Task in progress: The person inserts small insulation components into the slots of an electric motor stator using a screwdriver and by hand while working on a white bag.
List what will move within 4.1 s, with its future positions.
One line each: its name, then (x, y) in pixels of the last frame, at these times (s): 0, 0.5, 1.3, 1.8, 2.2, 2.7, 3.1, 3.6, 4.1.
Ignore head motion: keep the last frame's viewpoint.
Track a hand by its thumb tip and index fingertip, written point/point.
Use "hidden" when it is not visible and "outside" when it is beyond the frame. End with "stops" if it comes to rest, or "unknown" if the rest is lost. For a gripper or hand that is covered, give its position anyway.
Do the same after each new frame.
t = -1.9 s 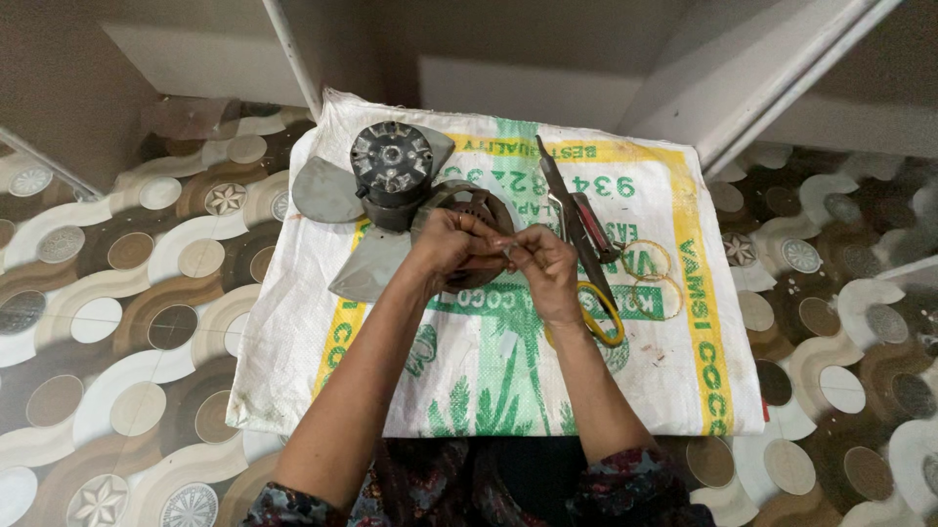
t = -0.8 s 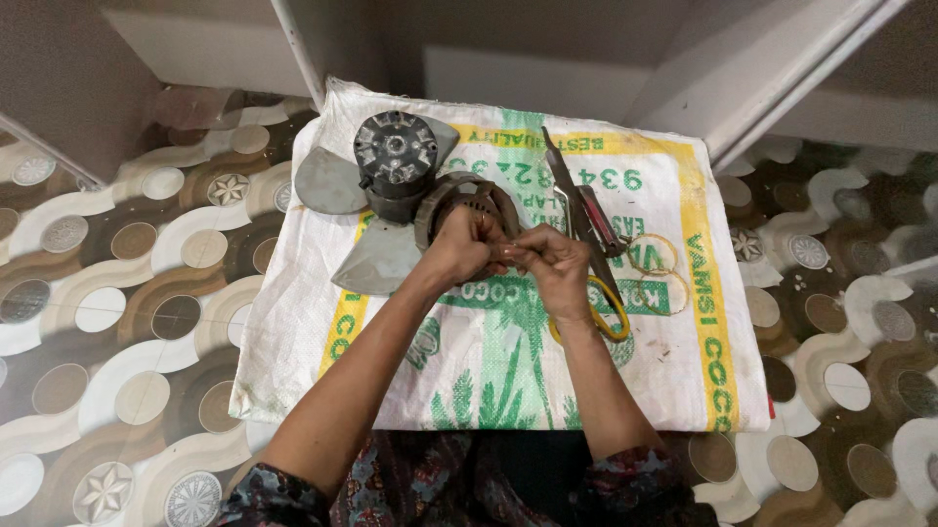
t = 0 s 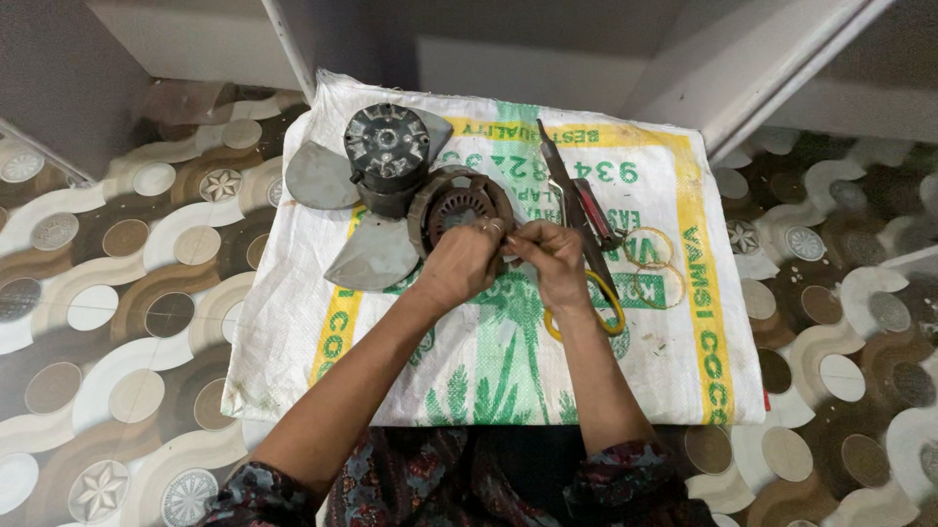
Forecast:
left hand: (494, 248)/(495, 237) (508, 237)/(502, 231) (508, 218)/(506, 230) (504, 230)/(499, 235) (505, 233)/(504, 236) (504, 236)/(489, 237) (507, 228)/(508, 238) (510, 238)/(507, 245) (500, 238)/(498, 240)

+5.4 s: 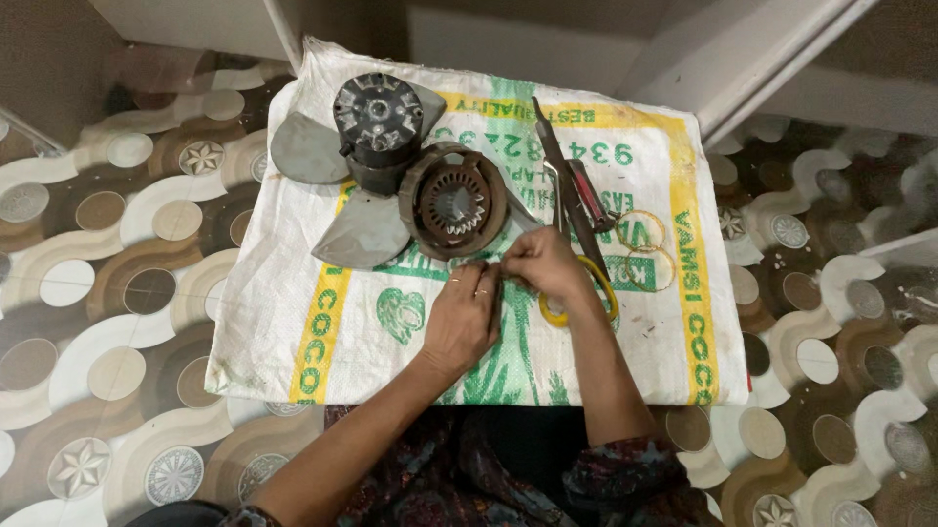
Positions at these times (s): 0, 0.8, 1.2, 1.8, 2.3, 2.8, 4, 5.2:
yellow-handled scissors: (589, 284) (577, 289) (592, 270) (619, 237) (617, 250) (614, 251) (615, 254) (620, 270)
left hand: (494, 295)/(494, 265) (488, 301)/(488, 284) (496, 290)/(478, 279) (488, 297)/(482, 285) (491, 296)/(495, 265) (492, 301)/(492, 275) (502, 305)/(495, 276) (506, 305)/(490, 291)
right hand: (504, 267)/(503, 267) (548, 220)/(535, 192) (576, 262)/(548, 242) (530, 251)/(534, 248) (547, 262)/(514, 243) (537, 262)/(511, 245) (538, 268)/(512, 253) (533, 276)/(514, 260)

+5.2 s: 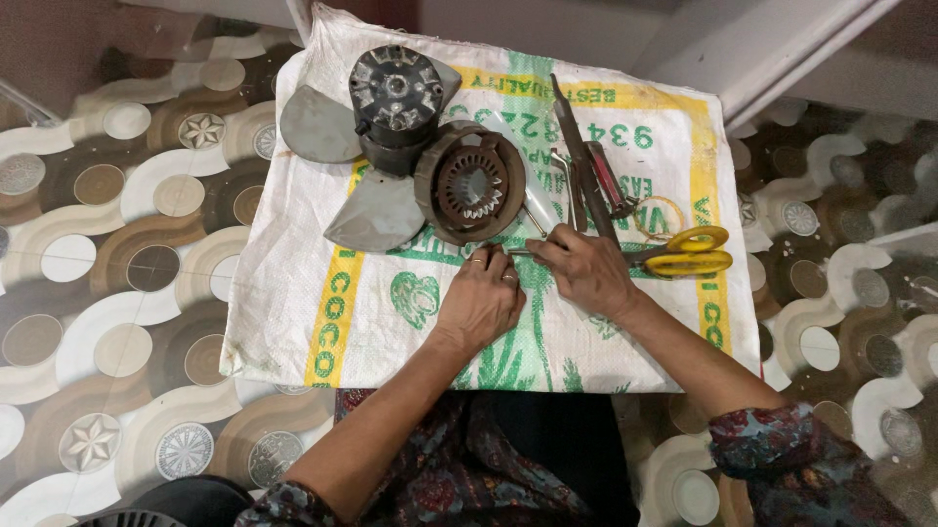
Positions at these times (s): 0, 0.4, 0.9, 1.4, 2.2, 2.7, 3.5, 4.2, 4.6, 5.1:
left hand: (519, 290)/(502, 275) (518, 291)/(504, 279) (518, 290)/(504, 279) (520, 290)/(503, 282) (519, 287)/(504, 274) (513, 288)/(505, 274) (499, 285)/(503, 254) (490, 286)/(505, 226) (501, 269)/(504, 208) (501, 266)/(500, 238)

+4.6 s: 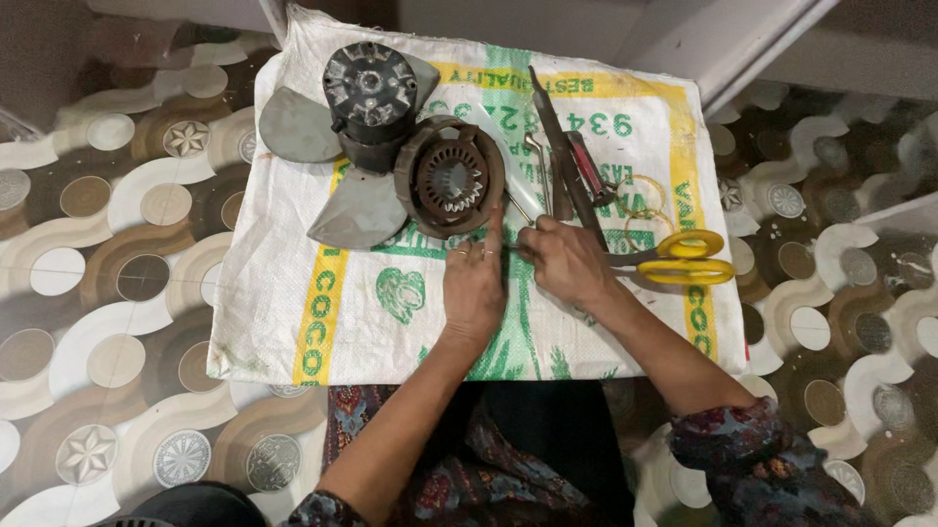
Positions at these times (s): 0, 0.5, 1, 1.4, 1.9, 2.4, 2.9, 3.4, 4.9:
yellow-handled scissors: (636, 259) (636, 256) (632, 252) (605, 243) (623, 270) (619, 266) (624, 275) (617, 271) (628, 266)
left hand: (490, 265)/(490, 204) (490, 262)/(488, 234) (497, 281)/(500, 239) (488, 267)/(479, 249) (479, 282)/(482, 250) (502, 280)/(482, 243) (499, 281)/(483, 243) (499, 280)/(484, 243) (494, 287)/(483, 245)
right hand: (530, 249)/(531, 248) (536, 238)/(534, 239) (539, 234)/(533, 226) (513, 235)/(512, 230) (527, 251)/(525, 247) (523, 253)/(524, 252) (530, 254)/(534, 257) stops

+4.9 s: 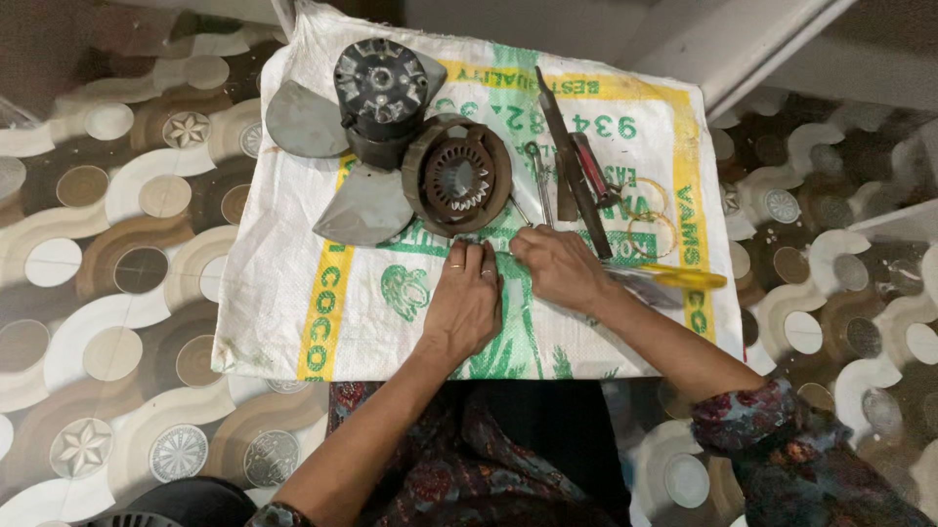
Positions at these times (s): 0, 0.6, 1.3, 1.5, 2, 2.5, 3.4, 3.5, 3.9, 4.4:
small white insulation piece: hidden hidden (502, 185) (501, 184) (493, 195) (502, 203) (510, 203) (509, 206) (505, 205) (503, 212)
left hand: (493, 288)/(482, 246) (484, 281)/(486, 254) (498, 191)/(498, 181) (496, 189)/(494, 182) (490, 192)/(490, 193) (492, 201)/(494, 192) (500, 212)/(504, 196) (502, 218)/(508, 193) (493, 199)/(501, 194) (492, 205)/(498, 200)
right hand: (533, 254)/(528, 259) (507, 258)/(496, 241) (511, 184)/(502, 177) (511, 191)/(505, 171) (508, 222)/(503, 194) (515, 220)/(510, 202) (523, 206)/(525, 204) (525, 204)/(528, 202) (513, 205)/(514, 206) (504, 217)/(503, 213)

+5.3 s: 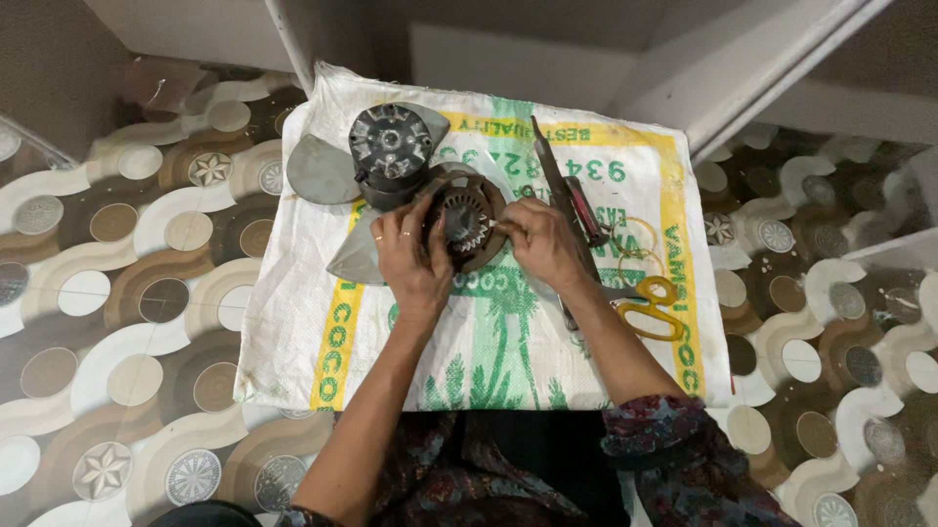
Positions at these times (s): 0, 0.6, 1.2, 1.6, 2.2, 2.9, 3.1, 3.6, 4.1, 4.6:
round brown motor stator: (460, 221) (462, 224) (475, 227) (482, 226) stops
left hand: (437, 219)/(428, 196) (435, 205)/(428, 173) (466, 200)/(474, 177) (480, 194)/(488, 175) (480, 193)/(487, 176) (491, 197)/(490, 181) (496, 195)/(490, 177) (493, 187)/(492, 178) stops
right hand: (507, 224)/(504, 226) (515, 219)/(498, 218) (514, 238)/(511, 237) (521, 248)/(512, 241) (512, 241)/(513, 238) (532, 246)/(514, 235) (525, 246)/(517, 237) (519, 237)/(519, 231) stops

